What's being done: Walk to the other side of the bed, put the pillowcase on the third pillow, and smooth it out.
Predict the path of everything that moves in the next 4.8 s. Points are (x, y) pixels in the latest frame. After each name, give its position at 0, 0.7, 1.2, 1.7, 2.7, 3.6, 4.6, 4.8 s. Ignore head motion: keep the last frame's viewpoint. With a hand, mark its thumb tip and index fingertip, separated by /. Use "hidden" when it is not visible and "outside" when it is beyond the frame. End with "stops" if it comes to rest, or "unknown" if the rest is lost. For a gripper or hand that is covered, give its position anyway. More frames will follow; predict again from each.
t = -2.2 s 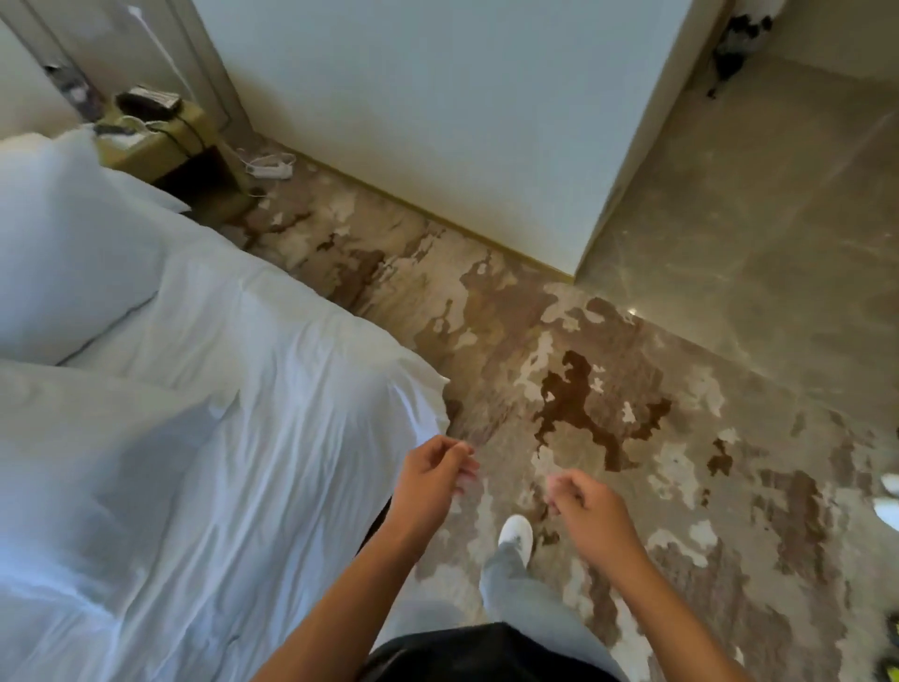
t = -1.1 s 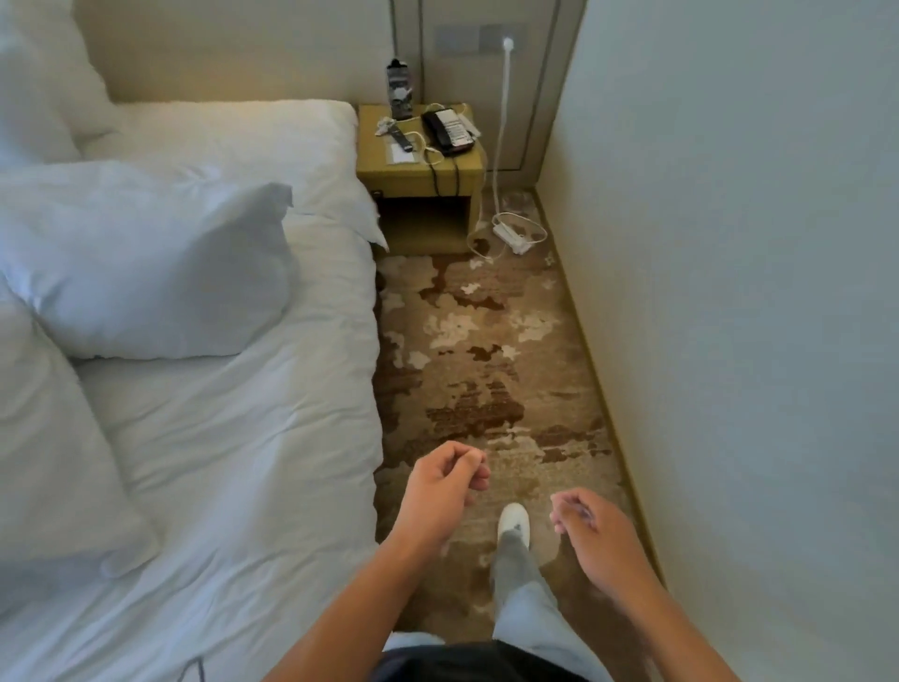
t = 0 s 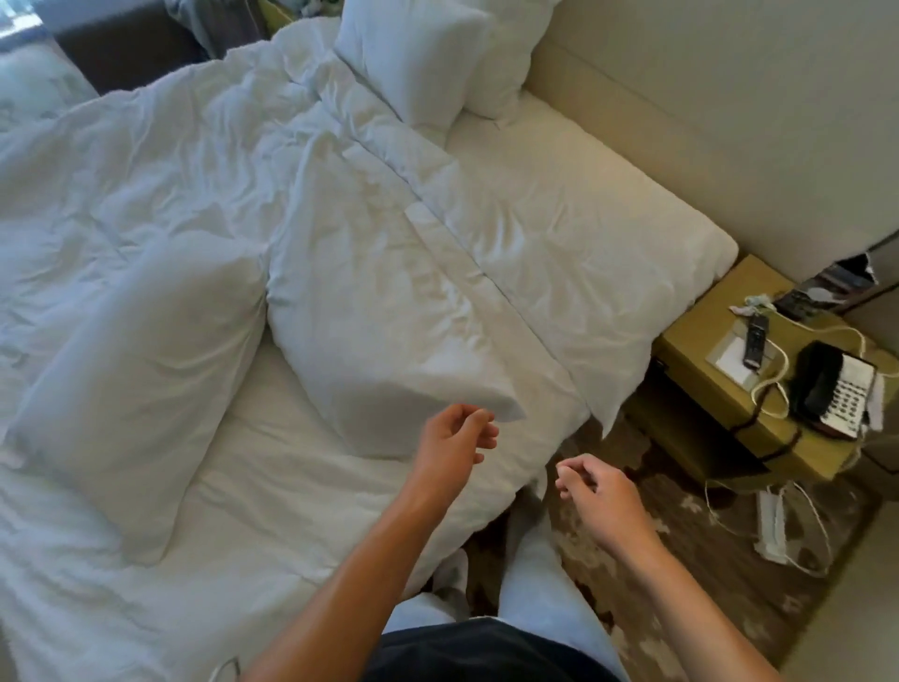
large white pillow: (377, 309) (375, 297) (383, 284) (472, 243) (536, 256) (518, 256) (515, 240) (530, 211)
left hand: (482, 413)/(494, 422) (408, 314)/(396, 317) (432, 313)/(406, 297) (516, 229)/(497, 218) (509, 159)/(504, 177) (445, 178)/(444, 190) (426, 123)/(432, 143) (444, 65)/(449, 88)
right hand: (562, 470)/(554, 473) (434, 298)/(448, 305) (443, 236)/(461, 251) (498, 120)/(509, 139) (579, 185)/(584, 159) (589, 195)/(599, 200) (616, 144)/(617, 166) (653, 79)/(648, 108)

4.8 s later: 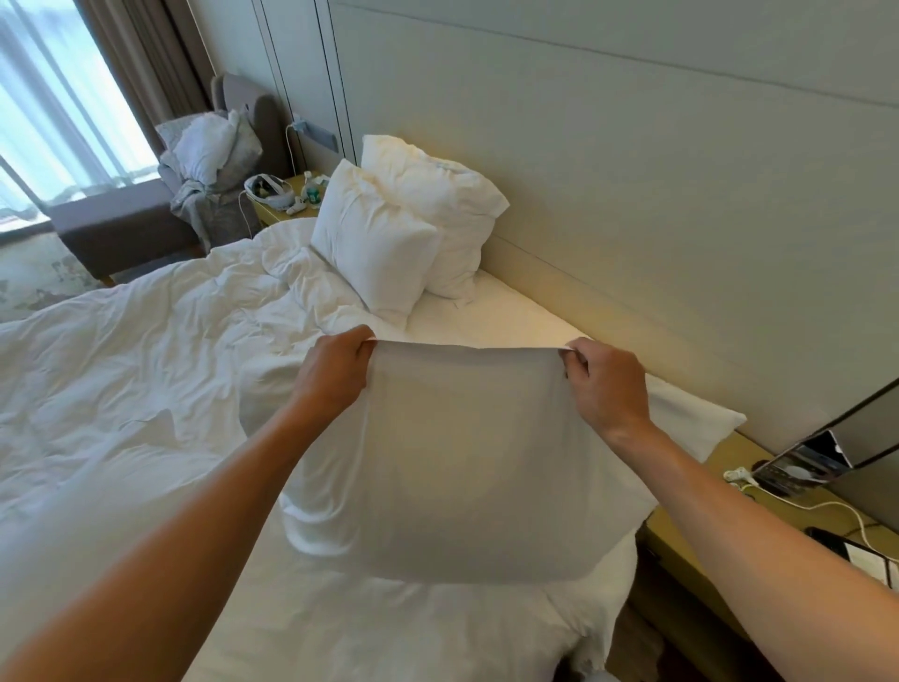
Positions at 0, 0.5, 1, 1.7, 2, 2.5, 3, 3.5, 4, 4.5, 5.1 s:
large white pillow: (471, 453) (540, 372) (561, 365) (554, 374) (555, 377) (565, 341) (605, 327) (600, 322) (567, 331) (588, 306) (578, 322)
left hand: (365, 342)/(371, 361) (473, 249)/(481, 265) (531, 283)/(535, 295) (500, 314)/(500, 324) (498, 321)/(498, 333) (514, 237)/(518, 250) (557, 232)/(559, 243) (540, 214)/(540, 227) (513, 215)/(514, 226) (566, 236)/(552, 220) (563, 286)/(545, 269)
right hand: (570, 348)/(571, 372) (658, 240)/(657, 261) (653, 281)/(652, 293) (641, 291)/(642, 299) (644, 306)/(646, 319) (660, 244)/(672, 256) (700, 266)/(709, 279) (688, 249)/(709, 256) (642, 252)/(648, 264) (657, 239)/(652, 248) (575, 246)/(591, 234)

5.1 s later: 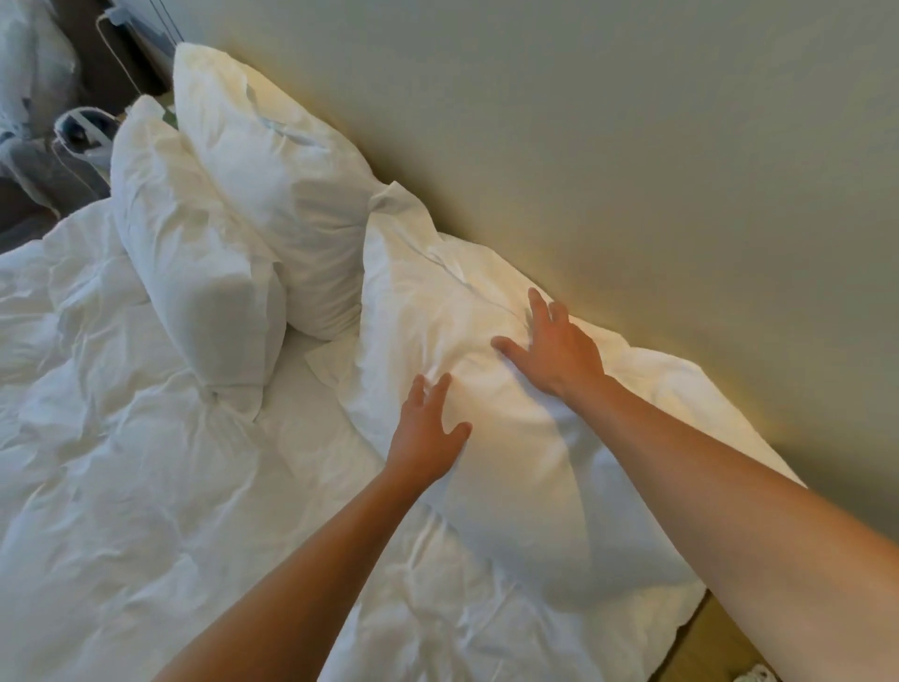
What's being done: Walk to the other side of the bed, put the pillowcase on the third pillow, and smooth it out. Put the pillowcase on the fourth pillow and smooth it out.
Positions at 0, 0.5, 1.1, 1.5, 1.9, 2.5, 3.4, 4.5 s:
large white pillow: (520, 422) (494, 430) (515, 399) (515, 391) (500, 372) stops
left hand: (469, 422)/(443, 373) (456, 464)/(402, 403) (526, 440)/(475, 380) (554, 443)/(497, 387) (542, 486)/(503, 453) outside unknown
right hand: (496, 338)/(537, 294) (483, 331)/(496, 353) (582, 365)/(609, 342) (626, 411)/(646, 385) (629, 470)/(636, 417) outside outside outside

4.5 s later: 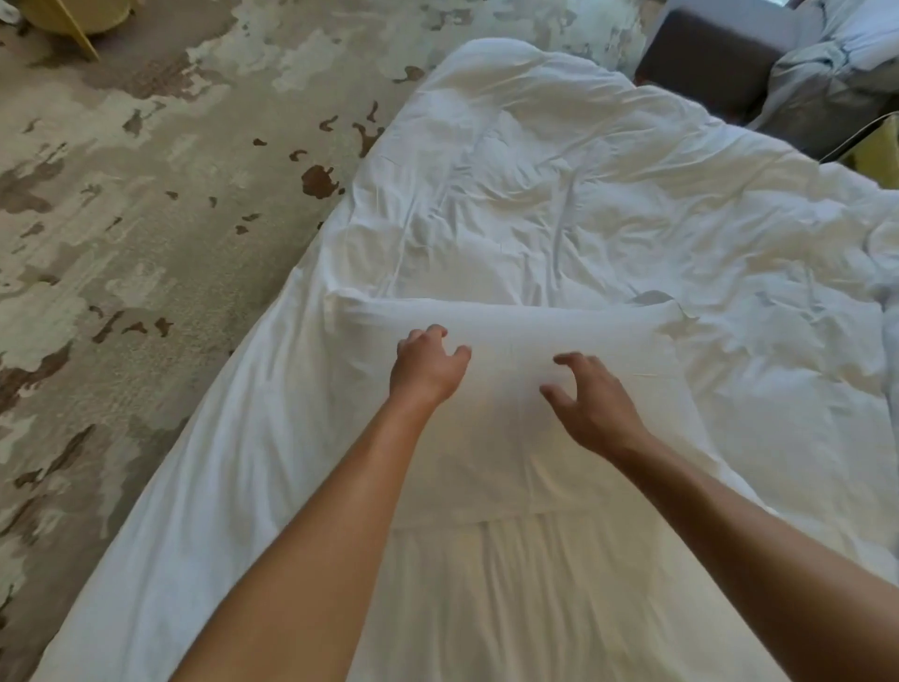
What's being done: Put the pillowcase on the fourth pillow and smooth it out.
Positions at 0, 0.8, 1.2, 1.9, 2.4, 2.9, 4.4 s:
smaller white pillow: (513, 408) (511, 431) (519, 461) (575, 585) outside outside outside
left hand: (468, 345)/(444, 335) (493, 335)/(460, 312) (504, 406)/(459, 380) (529, 593)/(492, 571) outside outside outside
right hand: (542, 388)/(556, 364) (535, 394)/(557, 370) (568, 428)/(593, 398) (666, 562)/(703, 580) outside outside outside

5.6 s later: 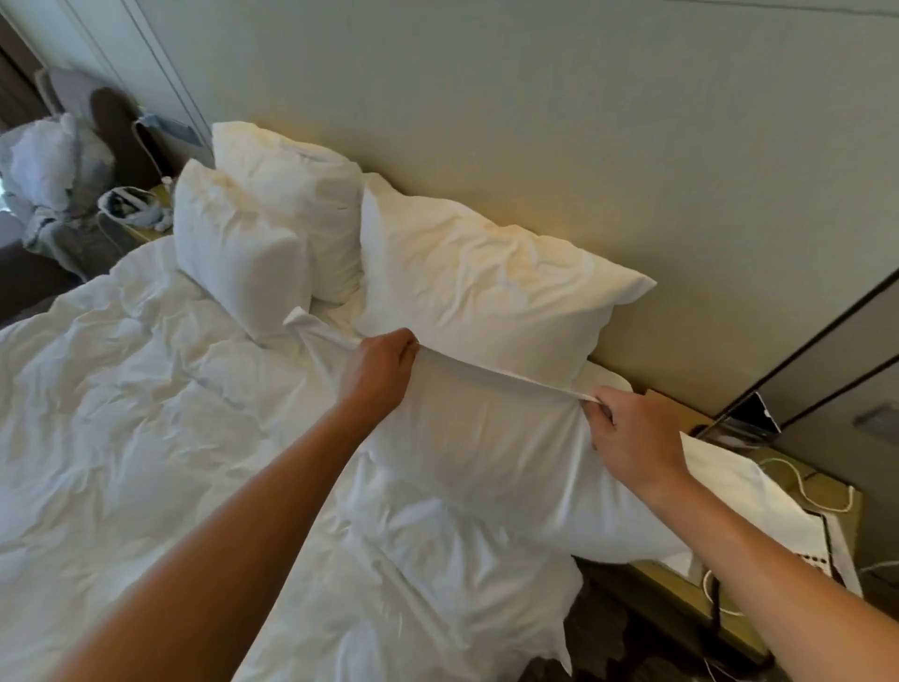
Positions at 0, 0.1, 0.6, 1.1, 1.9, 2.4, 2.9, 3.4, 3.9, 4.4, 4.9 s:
smaller white pillow: (520, 457) (502, 425) (452, 392) (420, 381) (403, 363) (404, 370) (386, 363) (391, 342) (399, 342) (411, 346) (412, 351)
left hand: (410, 342)/(411, 359) (412, 332)/(414, 347) (387, 303)/(388, 318) (347, 288)/(347, 303) (393, 371)/(378, 353) (376, 401)/(358, 395) (370, 382)/(338, 373) (412, 364)/(366, 358) (420, 364)/(373, 358) (427, 368)/(385, 356) (436, 365)/(394, 357)
right hand: (589, 399)/(602, 431) (568, 390)/(575, 418) (508, 363)/(510, 383) (460, 348)/(466, 370) (428, 329)/(434, 316) (394, 364)/(402, 335) (375, 327)/(372, 323) (423, 332)/(436, 335) (440, 325)/(455, 333) (450, 329)/(463, 334) (456, 335)/(465, 331)

